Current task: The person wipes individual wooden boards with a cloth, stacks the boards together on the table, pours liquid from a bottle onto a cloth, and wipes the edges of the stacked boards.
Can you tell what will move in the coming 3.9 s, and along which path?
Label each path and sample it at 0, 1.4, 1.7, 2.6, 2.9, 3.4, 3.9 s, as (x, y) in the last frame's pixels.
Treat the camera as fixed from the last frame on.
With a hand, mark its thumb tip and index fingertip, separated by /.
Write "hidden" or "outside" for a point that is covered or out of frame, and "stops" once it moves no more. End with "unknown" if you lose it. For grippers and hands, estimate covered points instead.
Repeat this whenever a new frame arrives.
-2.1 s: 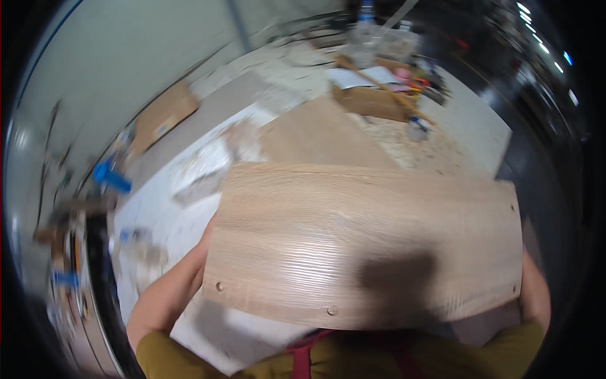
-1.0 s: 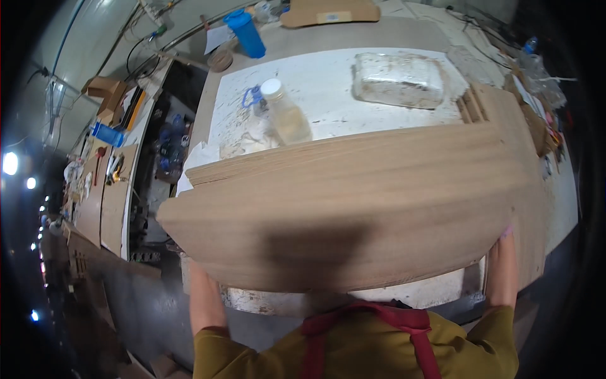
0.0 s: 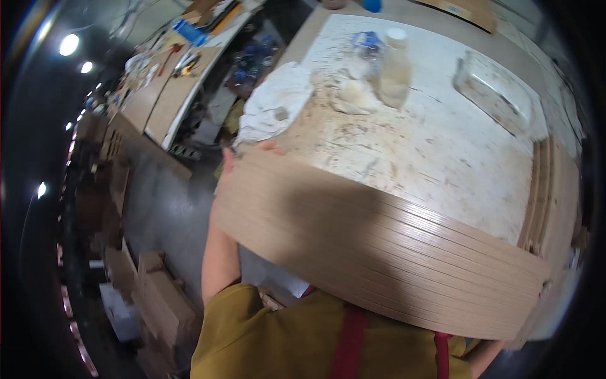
thick stack of wooden boards: (379, 242) (369, 227) stops
left hand: (218, 148)/(267, 144) (210, 171)/(236, 150) (220, 199)/(226, 164) (223, 200)/(227, 179) (222, 199)/(227, 180) (224, 201)/(225, 181) (218, 193)/(223, 176)

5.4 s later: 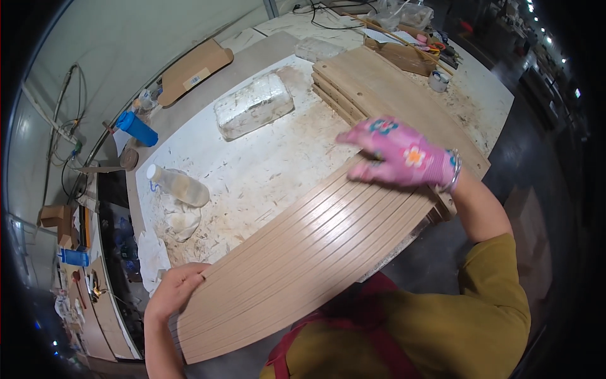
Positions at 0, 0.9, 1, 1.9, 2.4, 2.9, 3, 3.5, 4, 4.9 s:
thick stack of wooden boards: (303, 256) (316, 290) (316, 290) (329, 277) (330, 265) (331, 257) (333, 254) (340, 257) (326, 274) (288, 283)
pair of wooden boards: hidden (275, 232) (262, 236) (360, 56) (431, 47) (428, 64) (433, 68) (429, 103) (417, 118) (383, 103)
left hand: (201, 273)/(210, 272) (203, 270)/(200, 264) (207, 267)/(197, 261) (244, 289)/(239, 266) (247, 290)/(246, 275) (232, 283)/(235, 268) (232, 279)/(236, 266) (234, 288)/(234, 271) (231, 288)/(233, 278) (150, 327)/(169, 301)
right hand: (354, 174)/(346, 137) (364, 160)/(348, 139) (355, 165)/(343, 134) (462, 42)/(436, 20) (462, 51)/(463, 40) (445, 56)/(450, 43) (447, 52)/(452, 38) (451, 67)/(452, 68) (441, 98)/(446, 100) (412, 132)/(382, 140)

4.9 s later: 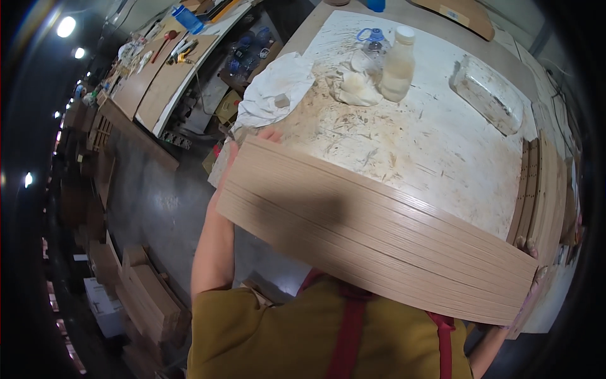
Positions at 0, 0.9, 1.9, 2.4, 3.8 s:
thick stack of wooden boards: (379, 232) (376, 244) stops
stained cream cloth: (356, 87) (356, 87) (449, 172) (467, 171) (530, 155)
left hand: (229, 133)/(274, 131) (327, 77)/(330, 70) (438, 139)/(458, 120) (464, 145)/(466, 139) (548, 79)/(553, 111)
right hand: (539, 264)/(527, 241) (458, 212)/(459, 204) (483, 177)/(472, 166) (502, 157)/(493, 154) (540, 158)/(518, 136)

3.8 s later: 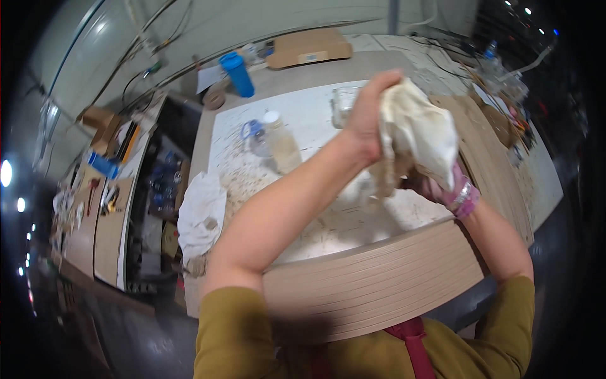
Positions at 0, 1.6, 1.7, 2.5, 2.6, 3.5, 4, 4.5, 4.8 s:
stained cream cloth: (417, 137) (401, 150) (397, 152) (390, 171) (391, 168) (387, 167) (384, 169) (350, 153) (343, 147)
clear bottle with white cap: (282, 144) (328, 145) (331, 154) (330, 144) (331, 145) (332, 115) (335, 118) (317, 140) (302, 129)
left hand: (391, 71)/(410, 91) (323, 174)/(308, 149) (322, 180)/(309, 153) (310, 151)/(336, 126) (308, 150)/(338, 127) (303, 111)/(335, 97) (309, 111)/(336, 101) (277, 136)/(302, 112) (296, 147)/(295, 118)
right hand: (427, 130)/(399, 131) (415, 147)/(401, 144) (410, 148)/(396, 147) (399, 140)/(382, 137) (403, 139)/(386, 137) (402, 137)/(386, 138) (398, 140)/(380, 143) (378, 142)/(364, 140) (374, 125)/(365, 129)

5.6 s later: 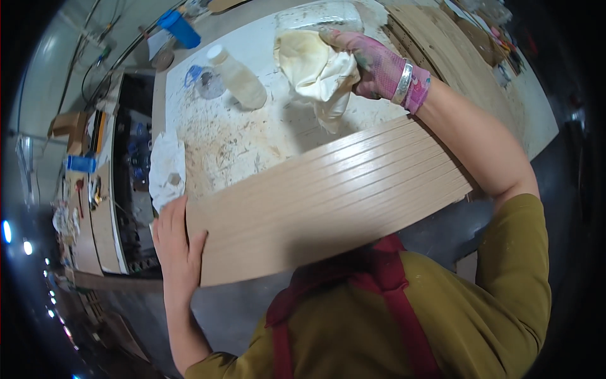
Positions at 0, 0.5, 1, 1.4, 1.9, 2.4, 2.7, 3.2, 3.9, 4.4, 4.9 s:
thick stack of wooden boards: (327, 204) (333, 190) (333, 196) (332, 185) (338, 184) (335, 182) (333, 187) (325, 205) (340, 196) (348, 174) (345, 176)
stained cream cloth: (317, 74) (288, 161) (308, 176) (323, 149) (308, 160) (416, 115) (351, 146) (398, 130) (318, 165) (514, 118) (445, 143)
left hand: (202, 231)/(186, 200) (203, 224)/(187, 204) (218, 239)/(198, 215) (212, 221)/(190, 198) (210, 222)/(190, 199) (210, 225)/(189, 202) (213, 225)/(190, 202) (222, 236)/(192, 209) (224, 235)/(196, 205) (211, 222)/(187, 199) (206, 226)/(185, 201)
right hand: (322, 33)/(310, 44) (299, 195)/(282, 135) (321, 204)/(317, 190) (326, 182)/(318, 168) (306, 199)/(300, 187) (415, 144)/(419, 133) (349, 178)/(343, 161) (402, 160)/(398, 151) (315, 226)/(308, 204) (518, 111)/(517, 100) (453, 172)/(451, 157)

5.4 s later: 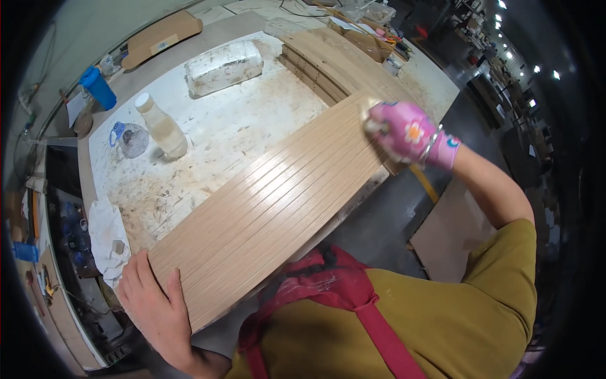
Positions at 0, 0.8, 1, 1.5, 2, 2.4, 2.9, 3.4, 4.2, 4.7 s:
thick stack of wooden boards: (275, 199) (275, 194) (277, 185) (273, 189) (283, 180) (282, 183) (275, 184) (247, 210) (245, 214) (223, 231)
stained cream cloth: (374, 116) (366, 136) (392, 119) (383, 117) (431, 105) (418, 114) (196, 238) (287, 131) (214, 210) (241, 173)
left hand: (173, 274)/(142, 255) (163, 270)/(136, 252) (157, 264)/(133, 249) (158, 265)/(132, 248) (160, 255)/(137, 239) (158, 263)/(134, 246) (158, 261)/(134, 246) (153, 260)/(136, 246) (150, 262)/(136, 247) (106, 292)/(119, 270)
right hand: (376, 133)/(378, 127) (383, 138)/(376, 122) (387, 123)/(384, 116) (386, 124)/(378, 111) (423, 107)/(422, 98) (414, 107)/(409, 95) (227, 301)/(212, 289) (285, 161)/(269, 150) (250, 218)/(220, 214) (270, 184)/(250, 177)

